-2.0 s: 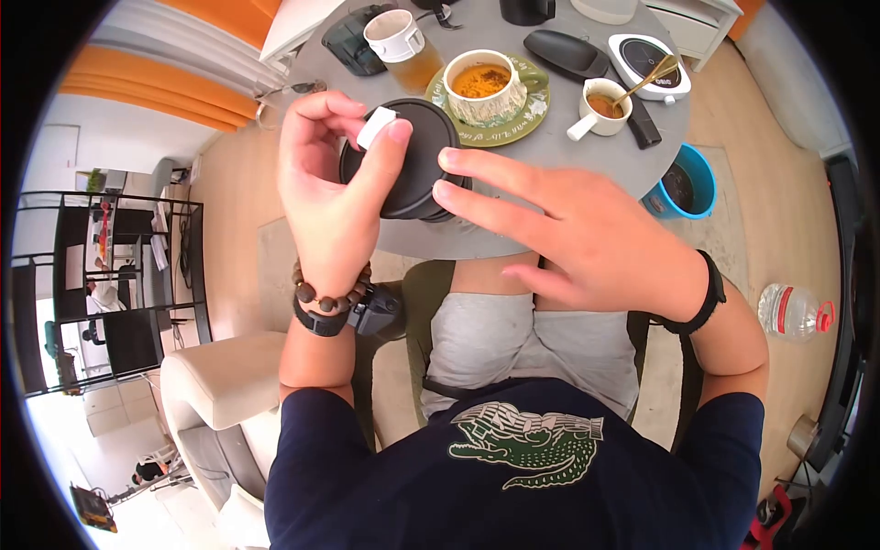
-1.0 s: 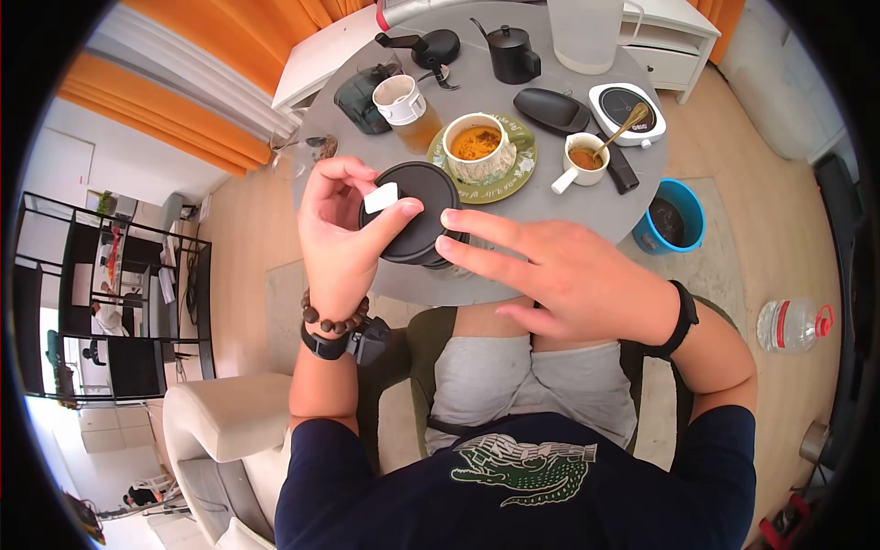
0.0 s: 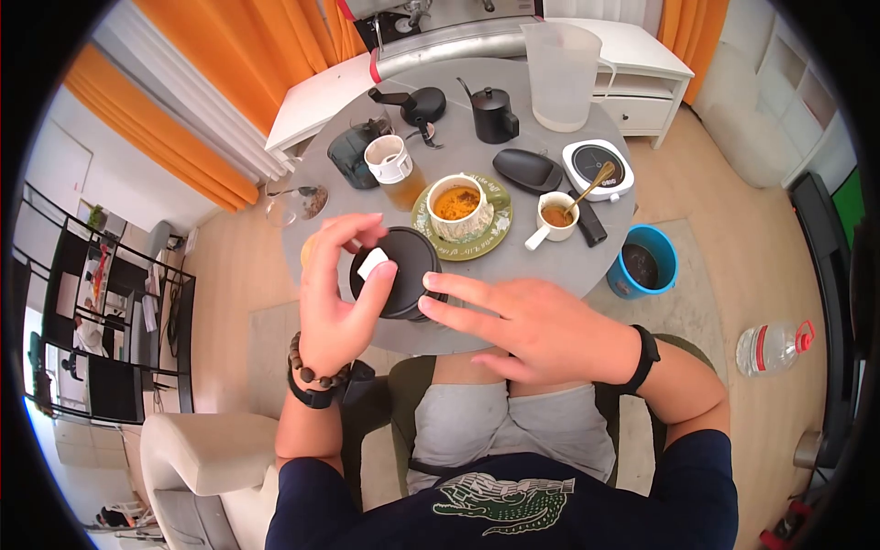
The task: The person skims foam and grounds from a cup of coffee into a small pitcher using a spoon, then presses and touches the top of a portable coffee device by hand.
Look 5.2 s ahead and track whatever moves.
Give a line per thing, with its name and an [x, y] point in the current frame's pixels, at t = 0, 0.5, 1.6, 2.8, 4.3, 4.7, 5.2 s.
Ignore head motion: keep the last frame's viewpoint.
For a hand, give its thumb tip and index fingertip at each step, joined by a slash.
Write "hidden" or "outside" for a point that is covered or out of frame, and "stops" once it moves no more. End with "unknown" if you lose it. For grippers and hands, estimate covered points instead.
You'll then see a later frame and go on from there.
left hand: [384, 263]/[376, 220] [358, 274]/[385, 230] [361, 287]/[377, 246] [359, 268]/[376, 211] [379, 280]/[383, 222] [385, 286]/[374, 232] [399, 263]/[392, 211]

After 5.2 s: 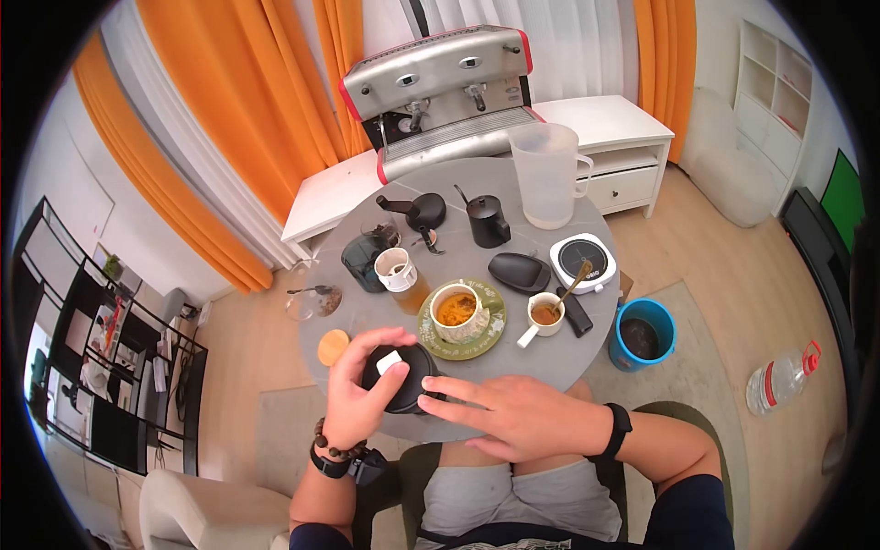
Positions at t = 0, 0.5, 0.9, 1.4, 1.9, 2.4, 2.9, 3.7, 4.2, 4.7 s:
black portable coffee device with white knob: [401, 377] [403, 371] [404, 373] [407, 371] [403, 370] [408, 377] [407, 380] [422, 380] [412, 375] [412, 381]
left hand: [404, 368]/[398, 326] [405, 376]/[389, 340] [393, 380]/[390, 331] [380, 365]/[387, 324] [368, 367]/[371, 317] [405, 369]/[391, 335] [401, 363]/[388, 329] [417, 366]/[400, 336] [363, 369]/[369, 320] [393, 369]/[384, 340]
right hand: [482, 439]/[423, 402] [483, 441]/[426, 403] [480, 438]/[428, 400] [478, 437]/[432, 403] [478, 437]/[435, 406] [478, 431]/[428, 405] [479, 428]/[425, 402] [490, 425]/[441, 403] stops

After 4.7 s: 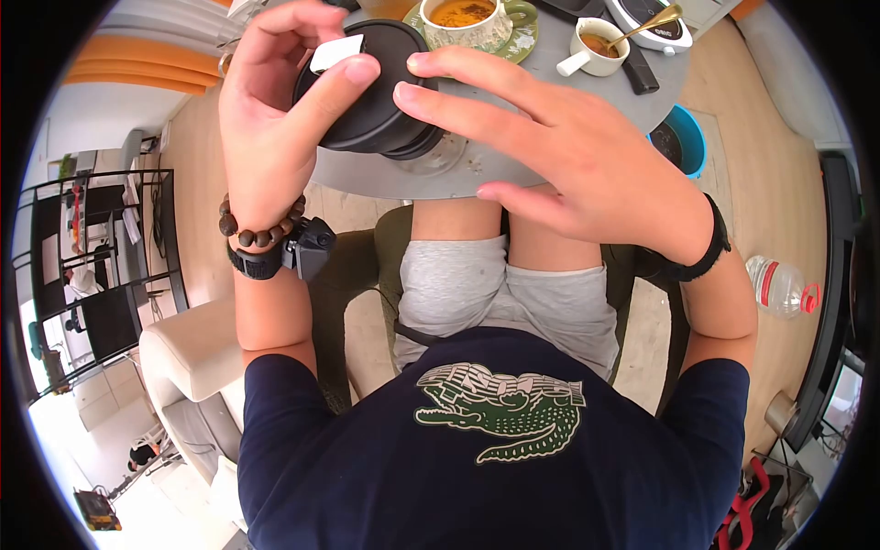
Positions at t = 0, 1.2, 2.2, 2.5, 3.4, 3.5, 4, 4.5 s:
black portable coffee device with white knob: [367, 89] [359, 76] [340, 79] [333, 83] [359, 89] [363, 89] [363, 85] [350, 81]
left hand: [329, 70]/[315, 24] [326, 82]/[310, 30] [330, 62]/outside [264, 64]/outside [289, 93]/[320, 12] [305, 79]/[314, 19] [296, 64]/outside [302, 68]/[286, 12]
right hand: [508, 183]/[408, 106] [505, 183]/[401, 105] [492, 185]/[380, 104] [492, 185]/[384, 107] [506, 181]/[398, 105] [507, 182]/[401, 107] [499, 163]/[407, 111] [494, 168]/[419, 111]

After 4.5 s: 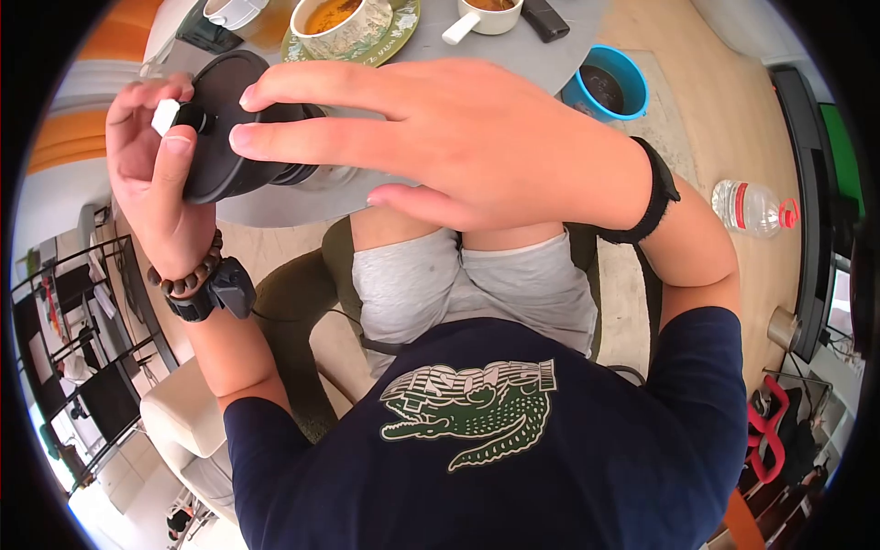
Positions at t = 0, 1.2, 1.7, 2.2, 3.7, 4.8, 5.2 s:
black portable coffee device with white knob: [224, 128] [223, 133] [233, 126] [237, 130] [237, 141] [235, 130] [242, 121]
left hand: [171, 136]/[149, 84] [141, 154]/[162, 79] [169, 161]/[166, 68] [173, 131]/[176, 65] [171, 142]/[157, 87] [159, 139]/[154, 76] [193, 120]/[155, 108]
right hand: [386, 171]/[266, 150] [391, 126]/[279, 144] [390, 128]/[275, 143] [380, 143]/[259, 151] [391, 155]/[250, 158] [384, 173]/[270, 154] [385, 174]/[273, 154]

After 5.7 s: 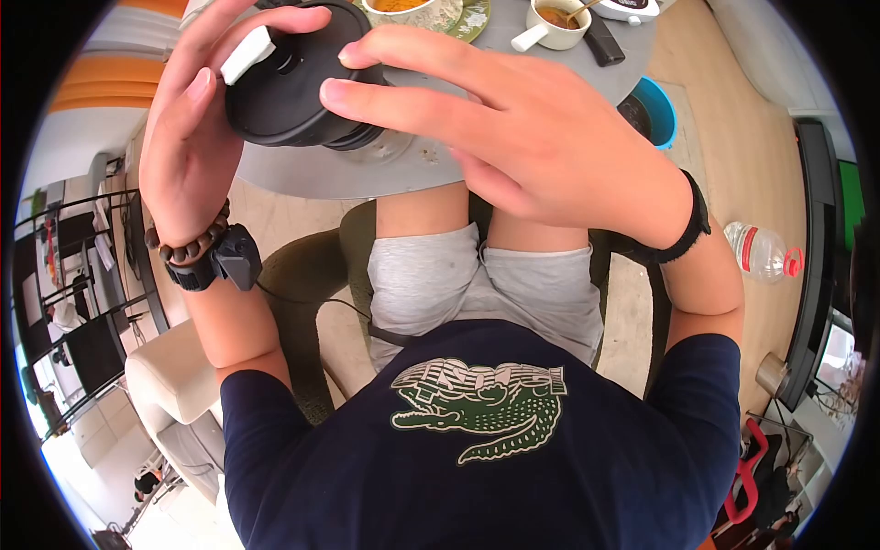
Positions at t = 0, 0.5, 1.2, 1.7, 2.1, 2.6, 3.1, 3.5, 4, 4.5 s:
left hand: [187, 78]/outside [241, 97]/[235, 35] [250, 63]/[227, 35] [264, 50]/[261, 4] [232, 67]/[267, 9] [230, 68]/[263, 2] [224, 62]/outside [232, 55]/outside [232, 56]/outside [238, 68]/outside
right hand: [459, 126]/[348, 106] [466, 123]/[326, 111] [486, 141]/[343, 99] [488, 144]/[350, 99] [489, 140]/[352, 97] [489, 136]/[353, 101] [492, 129]/[355, 97] [478, 126]/[362, 95] [486, 126]/[351, 87] [487, 138]/[347, 95]

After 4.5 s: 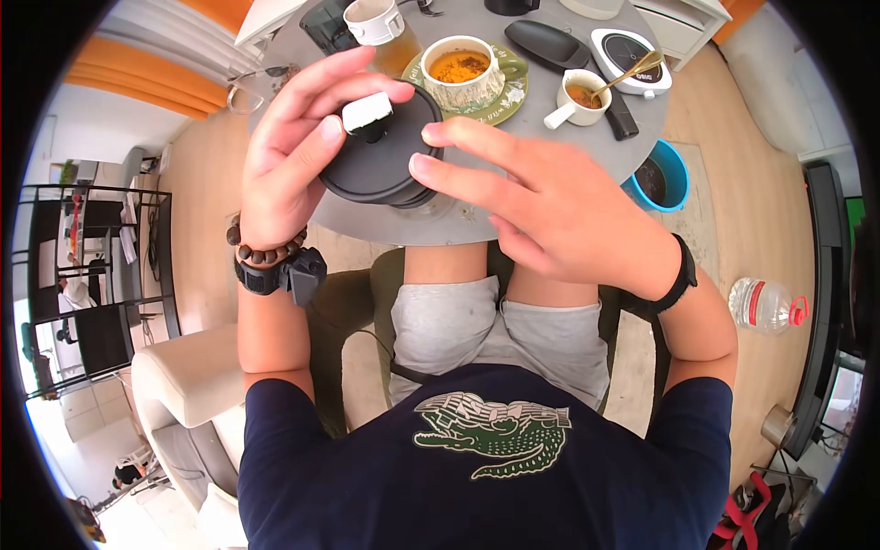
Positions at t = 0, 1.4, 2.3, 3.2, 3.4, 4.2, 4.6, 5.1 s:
black portable coffee device with white knob: [381, 146] [376, 127] [369, 135] [365, 149] [368, 137] [368, 138] [366, 145] [375, 134]
left hand: [334, 126]/[363, 51] [375, 118]/[336, 86] [368, 120]/[324, 125] [359, 129]/[375, 94] [362, 128]/[369, 96] [319, 135]/[364, 63] [379, 132]/[347, 95] [349, 129]/[368, 52]
right hand: [516, 208]/[420, 169] [511, 215]/[413, 165] [502, 212]/[408, 155] [499, 220]/[399, 166] [502, 228]/[402, 182] [496, 222]/[403, 183] [497, 227]/[398, 184] [501, 211]/[411, 164]

